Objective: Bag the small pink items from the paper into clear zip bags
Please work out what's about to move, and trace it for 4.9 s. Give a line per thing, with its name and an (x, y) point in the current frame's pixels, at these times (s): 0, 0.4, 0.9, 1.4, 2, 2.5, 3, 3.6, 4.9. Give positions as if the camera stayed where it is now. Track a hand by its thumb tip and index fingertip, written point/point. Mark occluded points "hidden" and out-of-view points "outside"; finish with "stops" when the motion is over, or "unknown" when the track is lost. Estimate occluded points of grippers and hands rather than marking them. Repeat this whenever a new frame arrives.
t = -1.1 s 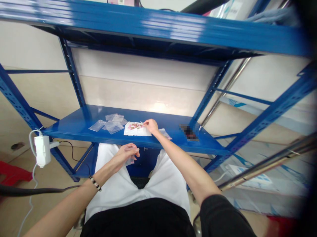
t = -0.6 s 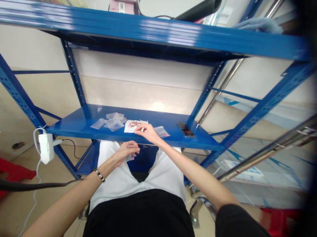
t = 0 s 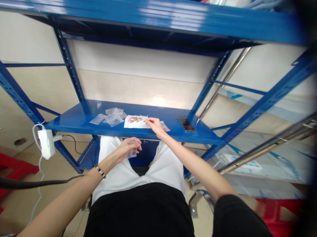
left hand: (141, 144)/(141, 143) (139, 139)/(137, 141) (138, 137)/(137, 140) (140, 144)/(139, 144) (139, 142)/(139, 142) (136, 138)/(136, 138) (137, 137)/(137, 140) (136, 138)/(136, 138) (142, 149)/(145, 147)
right hand: (145, 120)/(144, 122) (143, 119)/(143, 119) (143, 118)/(142, 119) (132, 135)/(133, 137) (133, 129)/(132, 133) (143, 118)/(142, 119) (139, 120)/(138, 121) (137, 119)/(136, 119) (139, 140)/(136, 141)

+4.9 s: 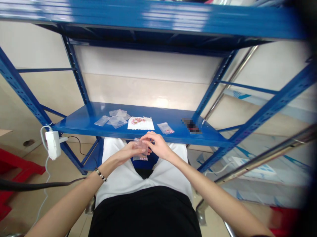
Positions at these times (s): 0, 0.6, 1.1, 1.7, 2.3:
small clear zip bag: (140, 149) (144, 143) (149, 144) (149, 158) (150, 162)
left hand: (146, 151)/(149, 149) (149, 150)/(147, 152) (150, 153)/(147, 156) (147, 147)/(146, 149) (151, 151)/(149, 153)
right hand: (143, 141)/(140, 142) (152, 142)/(152, 138) (154, 146)/(152, 146) (153, 147)/(152, 154) (152, 151)/(151, 157)

